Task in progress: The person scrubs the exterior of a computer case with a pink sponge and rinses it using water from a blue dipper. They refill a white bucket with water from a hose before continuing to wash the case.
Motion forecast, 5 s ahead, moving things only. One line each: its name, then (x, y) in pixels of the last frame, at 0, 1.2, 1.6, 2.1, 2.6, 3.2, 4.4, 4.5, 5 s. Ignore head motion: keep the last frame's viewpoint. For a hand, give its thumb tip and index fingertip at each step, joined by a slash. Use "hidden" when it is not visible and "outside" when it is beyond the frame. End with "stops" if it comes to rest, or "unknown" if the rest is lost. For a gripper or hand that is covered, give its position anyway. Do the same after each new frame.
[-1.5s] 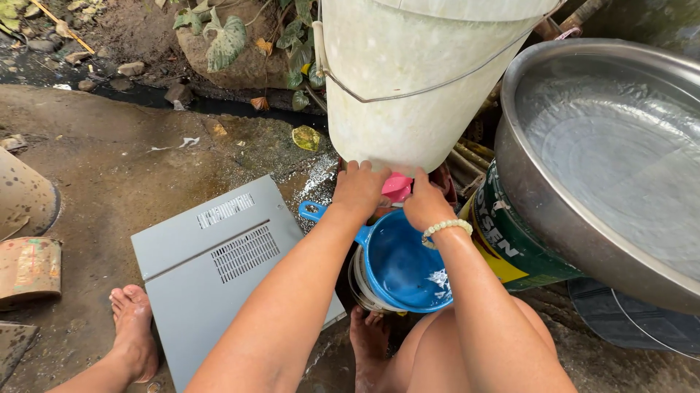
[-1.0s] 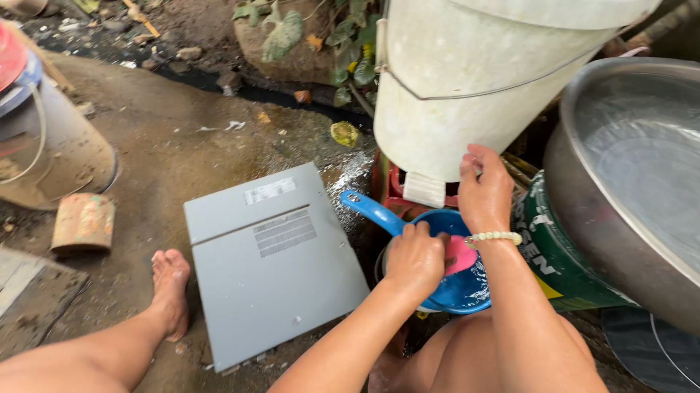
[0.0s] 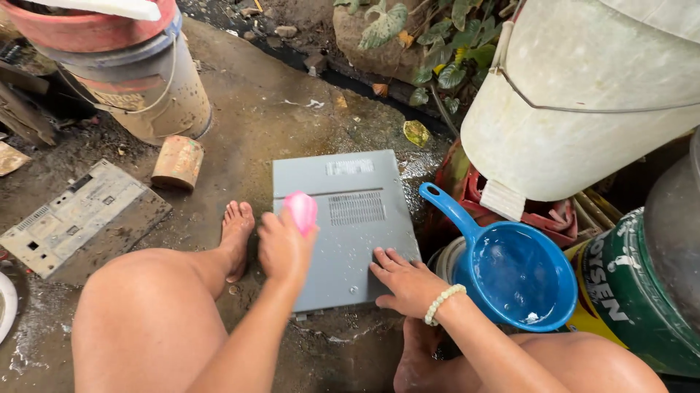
pink scrubbing sponge: (300, 212) (296, 244) (322, 241) (335, 193) (341, 179) (391, 216) (369, 139) (382, 153) (366, 187)
left hand: (316, 231)/(286, 212) (312, 264)/(280, 242) (333, 264)/(302, 237) (342, 212)/(319, 190) (359, 201)/(339, 180) (397, 240)/(381, 211) (382, 159)/(364, 143) (380, 167)/(361, 146) (363, 202)/(349, 174)
right hand: (383, 304)/(375, 264) (379, 305)/(372, 264) (377, 306)/(371, 265) (379, 311)/(371, 263) (379, 311)/(376, 265) (476, 239)/(482, 259) (394, 312)/(394, 268) (394, 311)/(394, 269) (388, 298)/(392, 263)

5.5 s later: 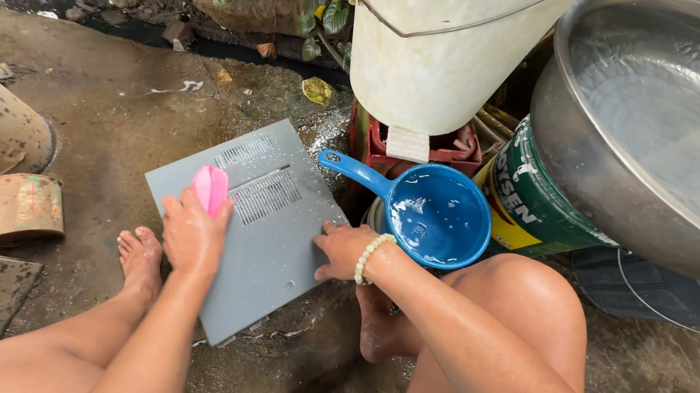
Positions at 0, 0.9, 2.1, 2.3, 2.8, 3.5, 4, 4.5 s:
pink scrubbing sponge: (210, 190) (279, 188) (285, 211) (274, 215) (224, 245) (281, 188) (296, 161) (181, 146)
left hand: (244, 210)/(210, 192) (290, 211)/(263, 186) (297, 237)/(280, 201) (288, 235)/(255, 216) (244, 265)/(203, 251) (293, 209)/(262, 186) (311, 177)/(282, 157) (208, 155)/(162, 157)
right hand: (321, 282)/(322, 245) (323, 279)/(306, 227) (324, 282)/(309, 227) (337, 259)/(308, 228) (321, 265)/(313, 225) (317, 266)/(317, 226) (321, 274)/(320, 227) (324, 276)/(311, 225)

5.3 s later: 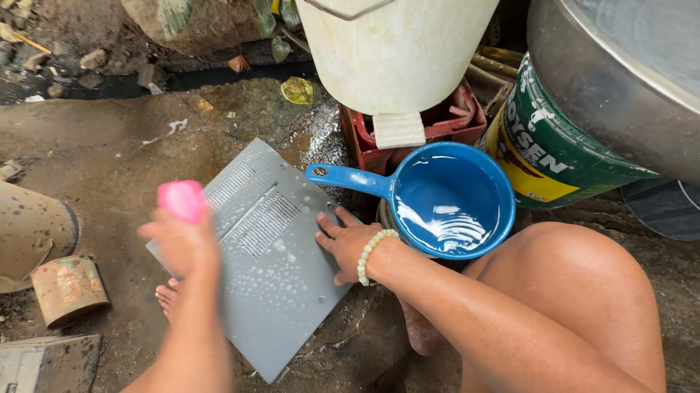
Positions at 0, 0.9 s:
pink scrubbing sponge: (183, 202) (299, 292)
left hand: (209, 210)/(170, 217) (313, 309)/(270, 296)

